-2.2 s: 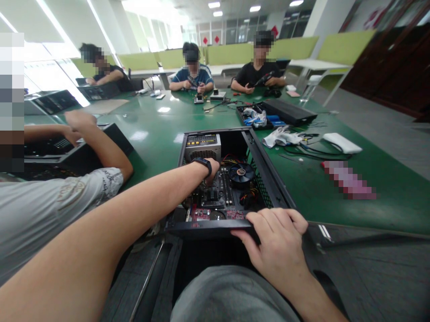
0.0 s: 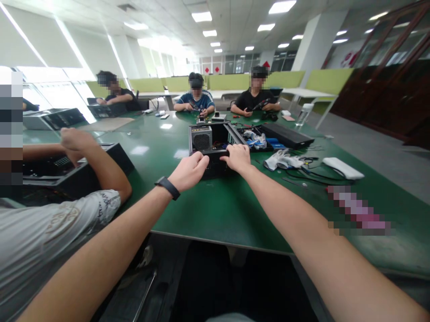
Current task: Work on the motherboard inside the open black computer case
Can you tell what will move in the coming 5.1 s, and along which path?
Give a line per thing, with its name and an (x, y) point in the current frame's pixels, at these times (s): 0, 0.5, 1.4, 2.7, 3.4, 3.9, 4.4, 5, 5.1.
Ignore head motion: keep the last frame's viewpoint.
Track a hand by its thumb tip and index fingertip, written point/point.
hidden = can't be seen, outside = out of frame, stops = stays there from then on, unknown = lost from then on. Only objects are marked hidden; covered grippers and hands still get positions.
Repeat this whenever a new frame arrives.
open black computer case: (215, 150) (214, 150) (237, 210) (237, 215) (239, 215) (239, 215) (238, 214) (220, 161) (218, 152)
left hand: (208, 156)/(203, 167) (202, 158)/(199, 166) (220, 206)/(220, 198) (214, 214)/(216, 200) (216, 215)/(217, 201) (216, 214)/(216, 203) (230, 194)/(223, 192) (223, 156)/(219, 166) (223, 166)/(220, 177)
right hand: (223, 156)/(228, 149) (219, 157)/(225, 151) (258, 266)/(264, 260) (259, 270)/(267, 264) (258, 271)/(267, 265) (259, 270)/(267, 265) (258, 267)/(266, 262) (231, 171)/(238, 166) (228, 159)/(233, 153)

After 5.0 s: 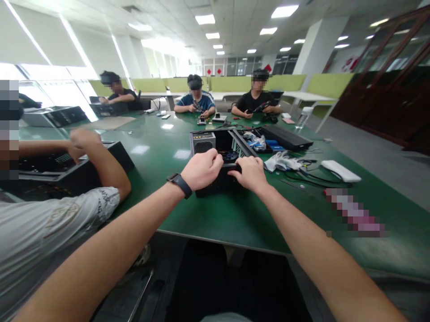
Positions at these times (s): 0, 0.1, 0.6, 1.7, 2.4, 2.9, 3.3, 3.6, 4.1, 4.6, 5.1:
open black computer case: (219, 161) (217, 152) (216, 147) (232, 212) stops
left hand: (221, 156)/(218, 165) (222, 165)/(218, 176) (214, 176)/(208, 184) (218, 203)/(221, 196) (209, 215)/(214, 203) stops
right hand: (229, 171)/(237, 166) (227, 159)/(232, 153) (223, 152)/(227, 145) (255, 271)/(261, 267) (253, 270)/(261, 266) (254, 271)/(262, 267) (253, 270)/(262, 266) (253, 270)/(261, 264) (253, 272)/(261, 264) (260, 283)/(266, 261) (349, 195)/(363, 200)

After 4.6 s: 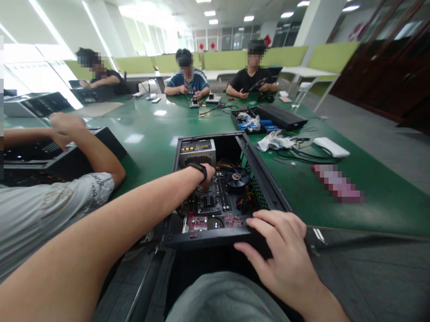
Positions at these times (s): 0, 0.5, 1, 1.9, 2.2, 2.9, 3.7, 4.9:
open black computer case: (222, 190) (223, 189) (223, 189) (223, 189) (223, 189) (223, 189) (223, 182) (219, 168)
left hand: (202, 193)/(207, 182) (203, 193)/(207, 182) (203, 192)/(207, 182) (203, 192)/(206, 183) (203, 192)/(208, 183) (203, 195)/(208, 182) (214, 179)/(212, 175) (212, 161)/(209, 158)
right hand: (244, 242)/(249, 224) (335, 168)/(348, 171) (343, 180)/(356, 180) (339, 177)/(350, 178) (329, 163)/(340, 163) (224, 241)/(230, 228) (230, 224)/(241, 222) (223, 191)/(233, 187)

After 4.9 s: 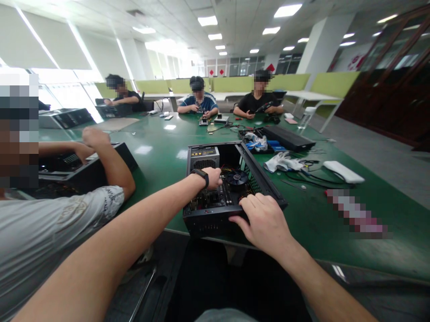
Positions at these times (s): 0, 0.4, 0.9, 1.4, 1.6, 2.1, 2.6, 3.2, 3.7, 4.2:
open black computer case: (227, 189) (228, 188) (220, 161) (217, 147) (218, 149) (223, 167) (228, 181) (236, 195) stops
small processor chip: hidden hidden hidden hidden hidden (182, 94) (229, 159) hidden hidden hidden
left hand: (221, 181)/(217, 177) (230, 164)/(222, 165) (222, 144)/(219, 147) (211, 153)/(207, 147) (208, 152)/(205, 147) (173, 70)/(186, 76) (234, 166)/(233, 157) (217, 197)/(220, 186) (215, 199)/(218, 189) (214, 198)/(217, 189)
right hand: (233, 215)/(243, 212) (233, 212)/(244, 209) (223, 169)/(230, 163) (220, 153)/(223, 146) (220, 156)/(223, 149) (221, 179)/(232, 175) (229, 202)/(240, 198) (238, 230)/(249, 229) stops

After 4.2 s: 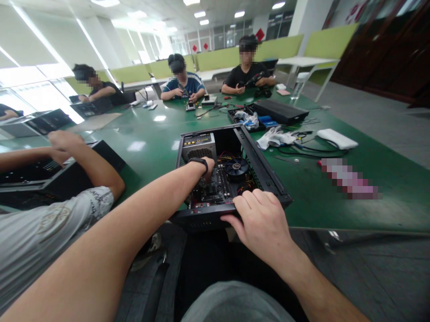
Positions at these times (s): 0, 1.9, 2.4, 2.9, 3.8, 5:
open black computer case: (225, 179) (225, 179) (224, 178) (223, 179) (207, 129) (219, 168)
right hand: (226, 214)/(237, 211) (226, 213)/(237, 210) (226, 214)/(237, 211) (226, 212)/(238, 210) (211, 135)/(214, 128) (223, 195)/(234, 192)

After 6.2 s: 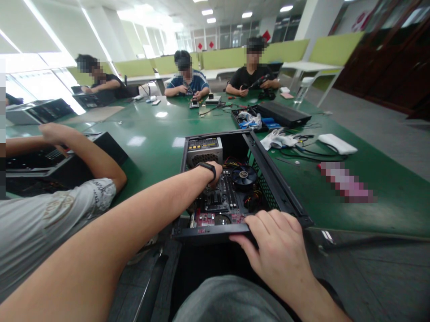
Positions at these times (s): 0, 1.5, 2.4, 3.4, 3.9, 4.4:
open black computer case: (232, 187) (232, 186) (232, 185) (211, 126) (211, 126) (220, 155)
left hand: (212, 191)/(215, 179) (209, 190)/(214, 177) (233, 176)/(224, 176) (190, 155)/(191, 164) (190, 158)/(191, 165) (208, 146)/(207, 141)
right hand: (237, 232)/(247, 230) (236, 232)/(245, 227) (237, 231)/(245, 226) (215, 131)/(219, 124) (213, 132)/(217, 125) (220, 174)/(230, 172)

